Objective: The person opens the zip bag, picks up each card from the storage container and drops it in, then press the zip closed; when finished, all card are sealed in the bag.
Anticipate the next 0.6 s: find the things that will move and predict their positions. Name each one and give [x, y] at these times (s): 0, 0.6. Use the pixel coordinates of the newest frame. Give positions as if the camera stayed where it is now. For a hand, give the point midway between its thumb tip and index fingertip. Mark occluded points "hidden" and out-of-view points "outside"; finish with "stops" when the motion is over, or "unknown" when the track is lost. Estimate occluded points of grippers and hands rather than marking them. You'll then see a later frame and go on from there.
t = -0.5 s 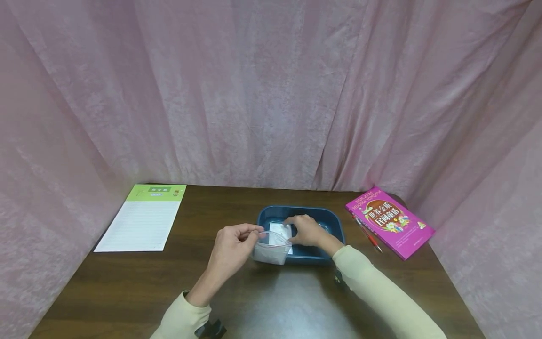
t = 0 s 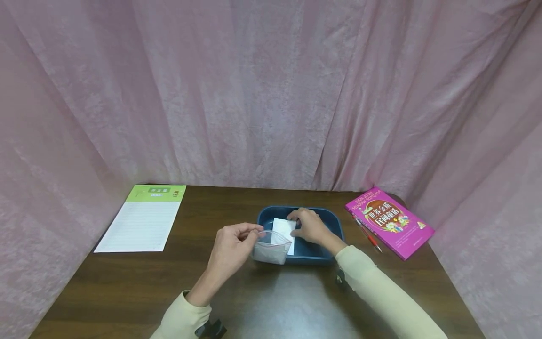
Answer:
right hand: [286, 226] [296, 220]

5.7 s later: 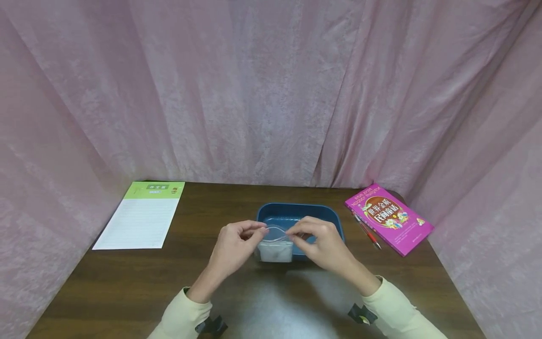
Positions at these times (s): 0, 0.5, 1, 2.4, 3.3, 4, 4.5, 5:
clear zip bag: [275, 247] [277, 250] [274, 253] [275, 252] [277, 254] [258, 244] [238, 231] [222, 227]
white paper card: [276, 251] [278, 255] [274, 256] [275, 256] [277, 258] [259, 249] [239, 235] [222, 232]
left hand: [265, 230] [263, 236] [265, 238] [263, 238] [271, 244] [244, 224] [226, 213] [210, 207]
right hand: [285, 236] [289, 235] [288, 243] [283, 241] [284, 242] [267, 227] [249, 216] [232, 212]

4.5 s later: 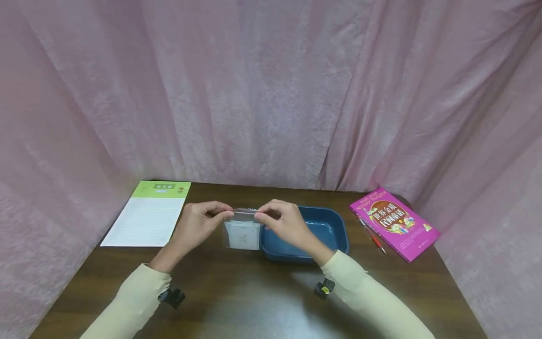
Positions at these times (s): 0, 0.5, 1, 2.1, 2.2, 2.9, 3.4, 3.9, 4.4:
clear zip bag: [242, 231] [227, 227] [207, 234] [202, 243] [202, 242] [204, 246] stops
white paper card: [243, 235] [227, 232] [208, 239] [202, 246] stops
left hand: [231, 213] [215, 207] [200, 209] [195, 217] [196, 217] [201, 223] [200, 223] [199, 216] [210, 209]
right hand: [253, 216] [236, 212] [220, 213] [215, 218] [216, 218] [221, 224] [221, 226] [224, 215] [240, 208]

